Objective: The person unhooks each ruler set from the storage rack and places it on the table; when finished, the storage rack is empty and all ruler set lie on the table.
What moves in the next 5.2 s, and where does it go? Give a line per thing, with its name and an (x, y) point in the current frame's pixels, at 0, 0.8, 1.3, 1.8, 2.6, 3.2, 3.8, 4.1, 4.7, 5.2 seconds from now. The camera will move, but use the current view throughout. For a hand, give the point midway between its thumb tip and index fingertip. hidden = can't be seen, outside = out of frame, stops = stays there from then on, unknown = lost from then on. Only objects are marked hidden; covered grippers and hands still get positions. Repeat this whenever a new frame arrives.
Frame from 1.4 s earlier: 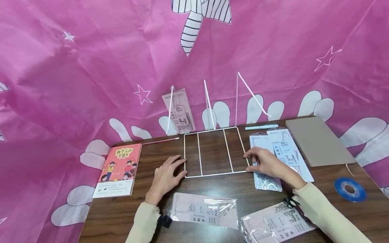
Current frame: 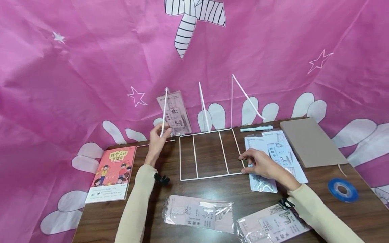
pink packaged ruler set: (174, 114) (175, 114) (174, 118) (174, 128) (173, 139) (173, 150) (171, 160) (170, 165) (166, 169) (148, 166)
left hand: (173, 128) (176, 125) (175, 130) (174, 138) (173, 149) (172, 160) (172, 169) (170, 174) (165, 178) (146, 176)

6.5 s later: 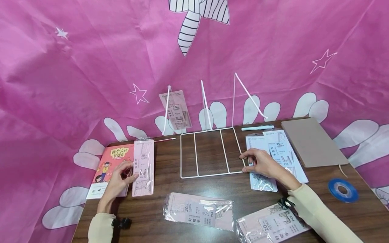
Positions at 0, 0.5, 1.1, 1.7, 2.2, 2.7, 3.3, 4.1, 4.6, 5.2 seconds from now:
pink packaged ruler set: (176, 111) (176, 111) (176, 111) (176, 111) (176, 111) (176, 110) (176, 117) (175, 128) (173, 136) (172, 147)
left hand: (138, 172) (139, 173) (142, 162) (165, 130) (175, 120) (178, 118) (176, 125) (174, 138) (173, 145) (171, 156)

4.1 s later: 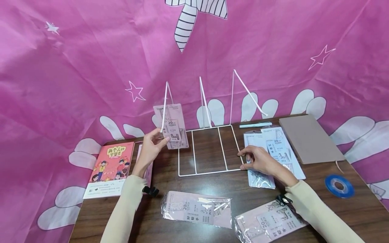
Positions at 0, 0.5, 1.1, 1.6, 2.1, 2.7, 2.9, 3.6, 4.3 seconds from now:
pink packaged ruler set: (172, 127) (171, 134) (169, 146) (168, 153) (166, 157) (155, 159) (155, 159) (159, 159) (163, 163)
left hand: (171, 136) (171, 144) (169, 155) (168, 162) (166, 168) (156, 169) (154, 169) (155, 166) (158, 168)

